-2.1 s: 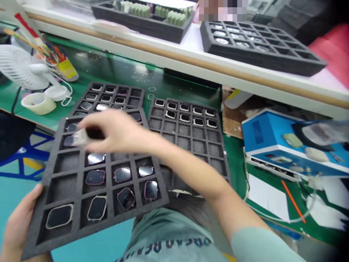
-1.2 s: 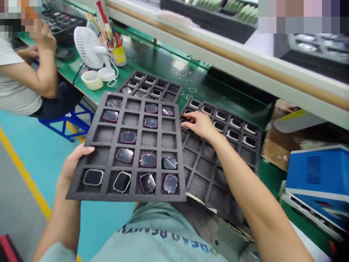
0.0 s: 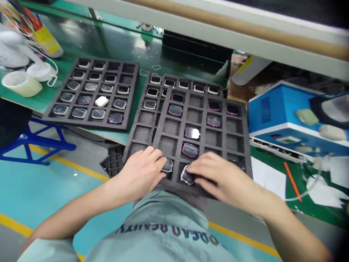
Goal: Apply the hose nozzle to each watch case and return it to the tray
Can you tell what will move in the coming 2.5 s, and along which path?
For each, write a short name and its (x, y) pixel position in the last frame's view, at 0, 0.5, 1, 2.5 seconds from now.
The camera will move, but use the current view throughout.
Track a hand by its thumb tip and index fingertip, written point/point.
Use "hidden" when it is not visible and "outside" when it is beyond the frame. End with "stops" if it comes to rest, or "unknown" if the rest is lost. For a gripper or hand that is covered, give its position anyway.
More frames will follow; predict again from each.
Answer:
silver watch case: (167, 165) (166, 169) (164, 162) (100, 117)
silver watch case: (188, 175) (185, 176) (180, 166) (117, 106)
left hand: (163, 173)/(161, 167) (158, 173)/(159, 169) (151, 169)/(160, 166) (98, 122)/(102, 114)
right hand: (203, 171)/(191, 167) (194, 171)/(183, 171) (178, 174)/(178, 173) (115, 115)/(121, 113)

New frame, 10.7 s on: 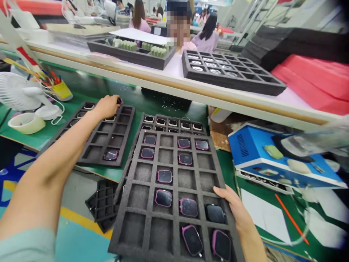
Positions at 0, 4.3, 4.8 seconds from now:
black foam tray with purple watch cases: (174, 193) hidden (115, 144)

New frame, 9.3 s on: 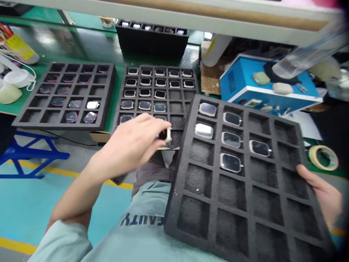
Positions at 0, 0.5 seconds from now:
black foam tray with silver watch cases: (231, 178) (242, 190)
silver watch case: (201, 113) (213, 115)
silver watch case: (223, 123) (239, 126)
silver watch case: (194, 134) (204, 137)
silver watch case: (219, 142) (233, 148)
silver watch case: (215, 163) (228, 171)
left hand: (165, 142)/(171, 133) (168, 131)/(171, 125)

